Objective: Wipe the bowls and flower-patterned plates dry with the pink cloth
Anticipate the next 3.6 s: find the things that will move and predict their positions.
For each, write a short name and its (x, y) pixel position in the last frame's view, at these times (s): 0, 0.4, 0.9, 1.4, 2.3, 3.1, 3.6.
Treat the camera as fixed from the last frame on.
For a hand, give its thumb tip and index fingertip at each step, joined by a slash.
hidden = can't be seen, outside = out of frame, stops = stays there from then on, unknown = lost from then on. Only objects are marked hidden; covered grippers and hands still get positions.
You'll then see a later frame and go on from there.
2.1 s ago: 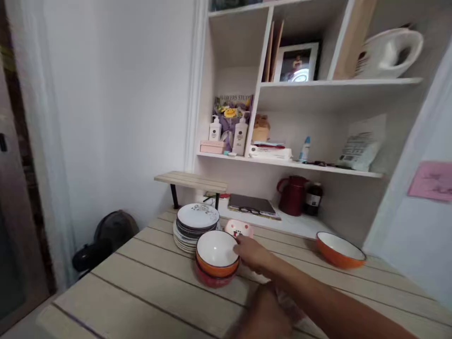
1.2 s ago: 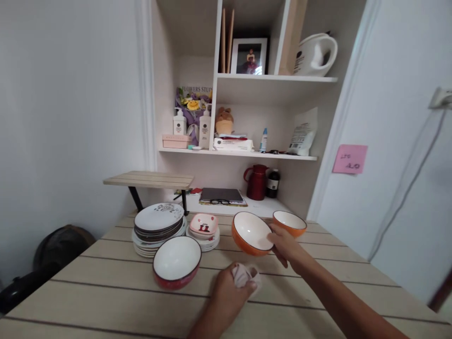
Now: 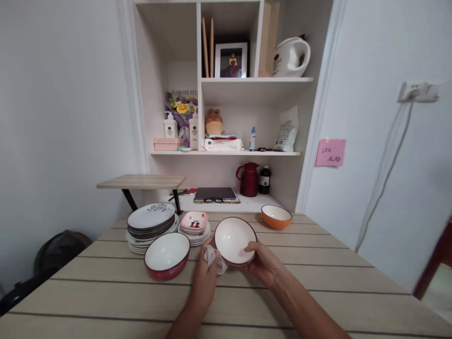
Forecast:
orange bowl with white interior: (235, 242) (244, 244) (245, 240) (234, 249) (235, 244) (243, 255) (250, 244)
pink cloth: (214, 259) (221, 256) (246, 249) (235, 253) (239, 254) (241, 259) (257, 251)
left hand: (219, 250)/(214, 240) (218, 257)/(215, 241) (236, 276)/(238, 247) (227, 278)/(236, 244) (236, 264)/(244, 251) (241, 275)/(246, 265) (263, 275)/(271, 260)
right hand: (247, 250)/(240, 235) (254, 249)/(254, 236) (255, 238)/(255, 231) (246, 241)/(245, 229) (246, 245)/(246, 225) (251, 245)/(250, 223) (261, 234)/(257, 223)

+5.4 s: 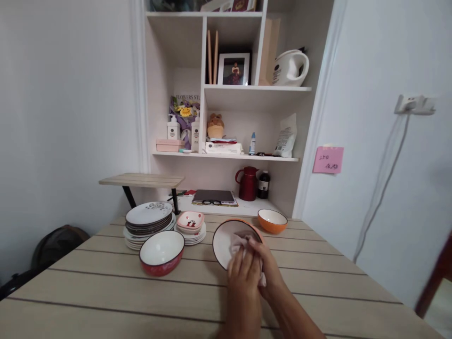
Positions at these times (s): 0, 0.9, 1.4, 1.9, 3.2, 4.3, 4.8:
orange bowl with white interior: (237, 246) (234, 249) (235, 262) hidden (243, 245) (236, 248) (252, 239)
pink cloth: (244, 250) (242, 250) (226, 261) (239, 248) (250, 252) (242, 259) (223, 255)
left hand: (252, 275)/(258, 253) (248, 274)/(252, 251) (226, 275)/(232, 268) (242, 273)/(250, 253) (254, 281)/(265, 264) (242, 277)/(249, 262) (228, 250)/(224, 243)
right hand: (249, 240)/(242, 226) (244, 241)/(241, 227) (243, 249)/(238, 228) unknown

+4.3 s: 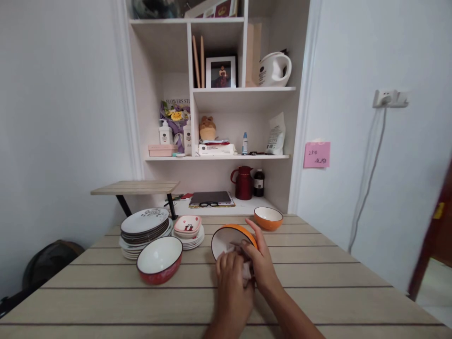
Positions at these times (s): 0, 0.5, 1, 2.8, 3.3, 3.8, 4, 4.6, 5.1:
orange bowl with white interior: (234, 249) (250, 238) (254, 236) (221, 246) (231, 251) (225, 259) (236, 261) (211, 246) (213, 247)
pink cloth: (241, 259) (222, 256) (255, 281) (247, 230) (240, 238) (223, 253) (239, 236) (230, 238) (223, 242)
left hand: (243, 277)/(248, 261) (226, 252)/(223, 244) (257, 295)/(252, 263) (232, 259)/(231, 255) (243, 271)/(241, 263) (235, 259)/(234, 254) (247, 281)/(244, 276) (203, 245)/(207, 233) (204, 243)/(211, 231)
right hand: (244, 240)/(248, 220) (260, 234)/(260, 230) (264, 231)/(260, 230) (239, 228)/(240, 218) (239, 230)/(233, 223) (222, 262)/(208, 249) (235, 239)/(227, 230) (224, 244)/(221, 227) (219, 251)/(214, 232)

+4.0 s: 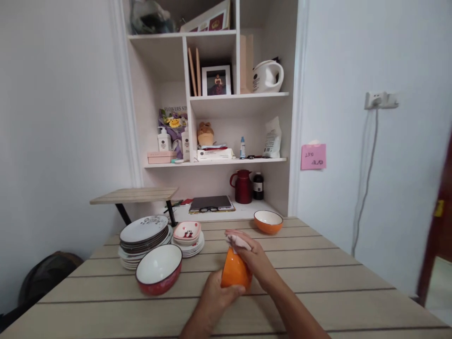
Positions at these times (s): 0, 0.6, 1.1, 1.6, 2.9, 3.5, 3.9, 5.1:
orange bowl with white interior: (236, 268) (211, 253) (213, 255) (227, 259) (220, 264) (213, 256) (220, 255) (230, 256)
pink cloth: (239, 242) (229, 245) (222, 249) (245, 234) (217, 257) (230, 248) (253, 248) (225, 261)
left hand: (248, 289)/(245, 284) (203, 253)/(207, 240) (204, 250)/(211, 238) (212, 258)/(214, 240) (213, 260)/(217, 250) (209, 257)/(211, 242) (234, 275)/(232, 265) (239, 273)/(234, 259)
right hand: (234, 246)/(226, 237) (224, 251)/(220, 234) (219, 258)/(213, 239) (243, 234)/(240, 224) (217, 269)/(206, 249) (235, 254)/(228, 248) (255, 233)/(256, 230) (236, 257)/(229, 256)

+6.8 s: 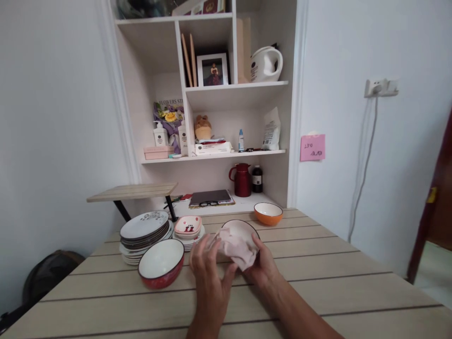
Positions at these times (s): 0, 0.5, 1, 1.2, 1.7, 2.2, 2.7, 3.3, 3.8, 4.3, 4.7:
orange bowl with white interior: (239, 244) (238, 244) (232, 247) (233, 247) (237, 251) (232, 245) (233, 253) (236, 240) (243, 240) (238, 243) (236, 254)
pink cloth: (236, 247) (230, 251) (239, 257) (235, 251) (228, 247) (234, 245) (227, 252) (238, 245) (239, 244) (240, 248) (229, 251)
left hand: (232, 263)/(219, 242) (212, 247)/(213, 252) (253, 288)/(245, 252) (247, 285)/(248, 255) (231, 264)/(235, 260) (244, 265)/(251, 244) (230, 276)/(237, 270) (237, 266)/(253, 248) (245, 261)/(252, 256) (243, 266)/(255, 252) (233, 273)/(240, 267)
right hand: (248, 233)/(236, 234) (245, 234)/(238, 235) (240, 235)/(243, 232) (240, 236)/(241, 227) (244, 239)/(239, 225) (243, 235)/(239, 222) (242, 238)/(235, 221) (247, 228)/(241, 221) (252, 229)/(249, 215) (246, 232)/(241, 223) (244, 240)/(237, 224)

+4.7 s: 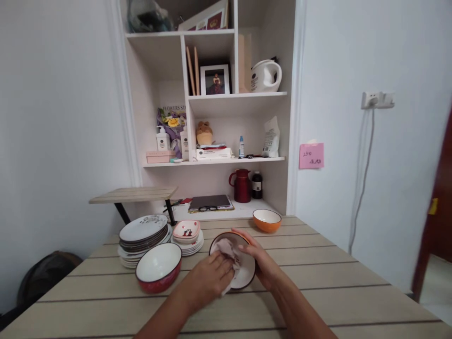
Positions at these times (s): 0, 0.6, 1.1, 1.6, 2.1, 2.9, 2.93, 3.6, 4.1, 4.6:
orange bowl with white interior: (232, 260) (232, 248) (227, 256) (234, 254) (231, 245) (232, 254) (231, 251) (230, 258) (228, 249) (234, 257)
pink cloth: (226, 256) (236, 256) (226, 258) (235, 261) (230, 251) (228, 254) (228, 253) (225, 255) (227, 251) (228, 252)
left hand: (230, 280)/(237, 273) (239, 274)/(251, 257) (228, 277)/(237, 268) (239, 281)/(251, 266) (232, 270)/(243, 256) (232, 271)/(239, 261) (233, 270)/(241, 259) (226, 275)/(235, 265) (238, 270)/(245, 250) (226, 269)/(235, 260)
right hand: (241, 246)/(234, 229) (242, 243)/(237, 227) (237, 251)/(237, 225) (242, 246)/(236, 226) (240, 248)/(243, 224) (241, 249)/(240, 226) (241, 248)/(241, 226) (238, 253)/(230, 232) (236, 249)/(236, 226) (242, 248)/(237, 227)

